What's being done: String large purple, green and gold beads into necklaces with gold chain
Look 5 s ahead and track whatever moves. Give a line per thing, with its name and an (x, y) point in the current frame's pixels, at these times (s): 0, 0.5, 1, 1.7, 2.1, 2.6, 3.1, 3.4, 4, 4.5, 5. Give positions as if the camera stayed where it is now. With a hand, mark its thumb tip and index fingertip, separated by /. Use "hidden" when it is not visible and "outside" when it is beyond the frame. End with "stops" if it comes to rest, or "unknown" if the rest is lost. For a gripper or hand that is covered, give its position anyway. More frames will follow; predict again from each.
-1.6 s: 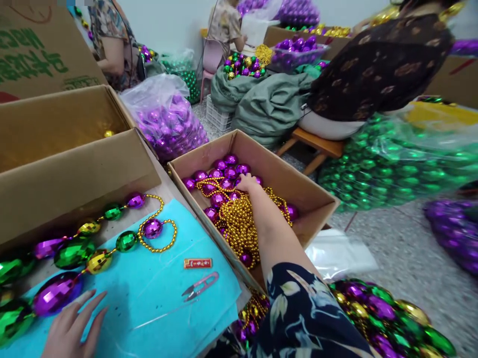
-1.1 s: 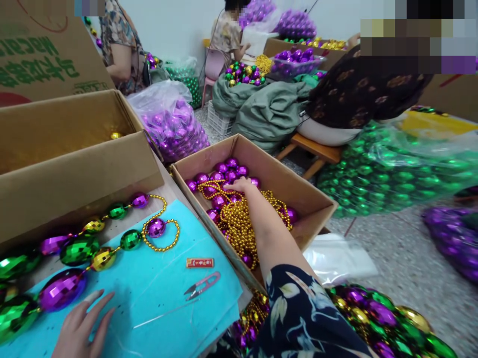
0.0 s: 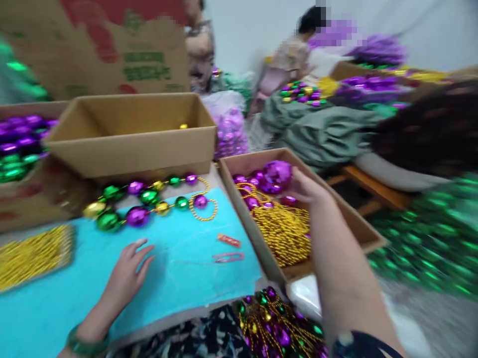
large purple faceted bead: (279, 173) (83, 279) (85, 261) (80, 262) stops
large purple faceted bead: (272, 185) (106, 248) (107, 244) (116, 243) stops
long cardboard box of gold beads: (134, 134) (134, 134) (134, 134) (181, 138) (175, 143) (151, 145) (186, 129) (173, 131) (178, 130) (178, 138) (176, 128)
large green faceted bead: hidden hidden hidden hidden (191, 141) (206, 144) (118, 160) (108, 292) (105, 273) stops
left hand: (152, 258)/(154, 248) (45, 295)/(68, 277) (73, 277)/(64, 265) (27, 132)/(37, 127) (152, 133)/(152, 126) (214, 155)/(214, 142) (116, 169)/(131, 145) (93, 304)/(116, 274) (80, 287)/(109, 265) (126, 170)/(139, 157) (143, 172)/(149, 160)
right hand: (291, 164)/(266, 174) (66, 307)/(90, 266) (84, 268)/(87, 238) (167, 145)/(168, 140) (167, 159)/(166, 161) (165, 162)/(164, 163) (162, 165)/(165, 165) (159, 169)/(157, 164) (160, 164)/(162, 161) (161, 162)/(161, 161) (162, 164)/(163, 164)

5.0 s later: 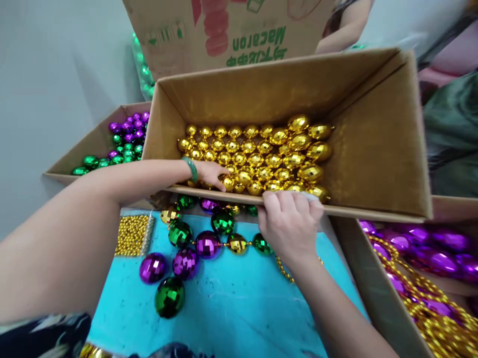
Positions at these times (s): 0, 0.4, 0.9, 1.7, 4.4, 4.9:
long cardboard box of gold beads: (280, 139) (273, 138) (262, 147) (247, 142) stops
large green faceted bead: (170, 296) (170, 296) (170, 296) (164, 289) hidden (146, 289)
gold faceted bead: (226, 182) (220, 168) (164, 268) (194, 285) (197, 266) (197, 266)
gold faceted bead: hidden (193, 174) (182, 228) (167, 296) hidden (179, 288)
left hand: (226, 192)/(232, 175) (207, 199)/(212, 160) (147, 283)/(164, 263) (164, 338)/(172, 302) (90, 145)/(88, 138) (91, 145)/(84, 141)
right hand: (266, 202)/(267, 202) (250, 177)/(271, 161) (214, 205)/(222, 180) (192, 280)/(195, 264) (131, 162)/(136, 155) unknown

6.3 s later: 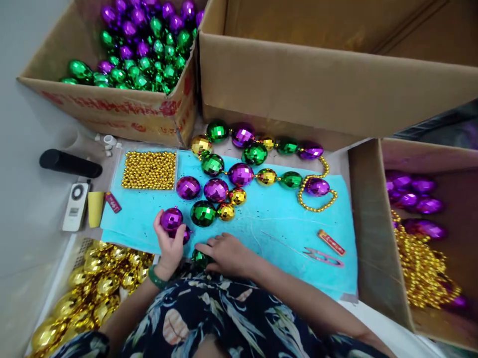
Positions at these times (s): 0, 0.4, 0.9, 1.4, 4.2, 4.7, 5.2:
smaller purple faceted bead: (172, 220) (177, 205) (182, 198) stops
smaller purple faceted bead: (181, 235) (180, 219) (176, 216) (181, 218) stops
smaller green faceted bead: (200, 259) (201, 234) (200, 227) stops
left hand: (183, 225)/(163, 211) (186, 213)/(166, 198) (172, 220)/(166, 204) (109, 248)/(102, 239) (306, 347)/(302, 328) (305, 331)/(302, 312) outside/(307, 350)
right hand: (208, 271)/(198, 249) (203, 243)/(194, 229) (201, 246)/(201, 224) (220, 252)/(223, 238) unknown

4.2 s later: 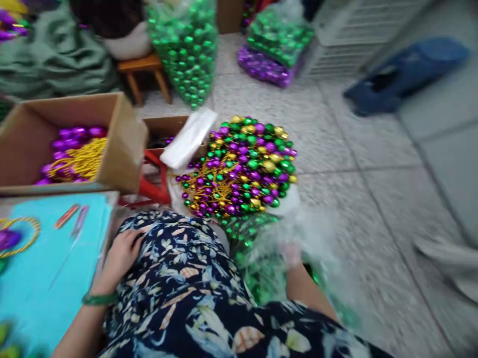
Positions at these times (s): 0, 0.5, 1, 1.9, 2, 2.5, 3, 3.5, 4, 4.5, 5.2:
large green faceted bead: hidden hidden (96, 214) (15, 287) stops
long thin needle: hidden hidden hidden (74, 251) (76, 252) (54, 249) (26, 273) (9, 306) outside outside outside
thin white thread: hidden hidden hidden hidden (41, 297) (43, 287) outside outside outside outside outside
left hand: (143, 236)/(144, 231) (142, 231)/(141, 227) (116, 260)/(123, 251) (75, 297)/(83, 284) (81, 278)/(85, 267) (58, 278)/(66, 273) outside outside outside outside outside

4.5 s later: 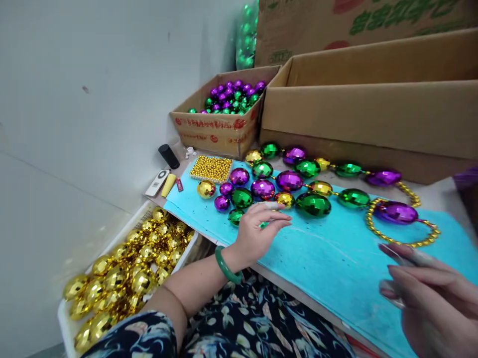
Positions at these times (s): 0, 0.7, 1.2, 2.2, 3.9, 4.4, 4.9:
long thin needle: (306, 250) (305, 252) (317, 258) (320, 259) (311, 263) (327, 266) (326, 263)
thin white thread: (332, 242) (341, 252) (338, 258) (338, 260) (330, 327) (354, 266) (345, 262)
left hand: (292, 220)/(298, 223) (318, 249)/(324, 246) (333, 264)/(329, 261) (333, 265)/(328, 261) (327, 262)/(322, 258) (345, 275)/(338, 268) (342, 273)/(334, 266)

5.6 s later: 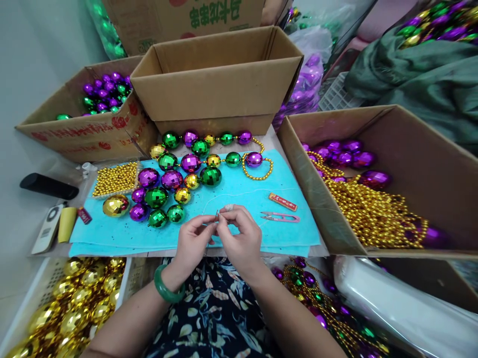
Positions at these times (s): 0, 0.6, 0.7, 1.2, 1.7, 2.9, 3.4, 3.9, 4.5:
long thin needle: (214, 219) (213, 223) (215, 216) (208, 213) hidden (216, 197) (217, 184) (191, 203) (187, 212)
thin white thread: (220, 213) (223, 208) (225, 207) (237, 201) hidden hidden hidden (238, 205) (238, 208)
small round gold bead: hidden hidden hidden hidden hidden hidden hidden (151, 181) (146, 191)
left hand: (219, 223)/(219, 220) (215, 223)/(222, 218) (212, 221)/(220, 216) (204, 217)/(210, 212) (202, 213)/(211, 202) (136, 165)/(138, 158) (135, 171)/(135, 170) (146, 179)/(149, 176) (143, 190)/(145, 186)
right hand: (223, 217)/(219, 221) (223, 212)/(222, 214) (227, 206)/(227, 209) (271, 183)/(273, 185) (321, 158)/(324, 155) (226, 210)/(228, 210) (228, 203)/(231, 204) (208, 218)/(207, 219) (207, 225)/(206, 227)

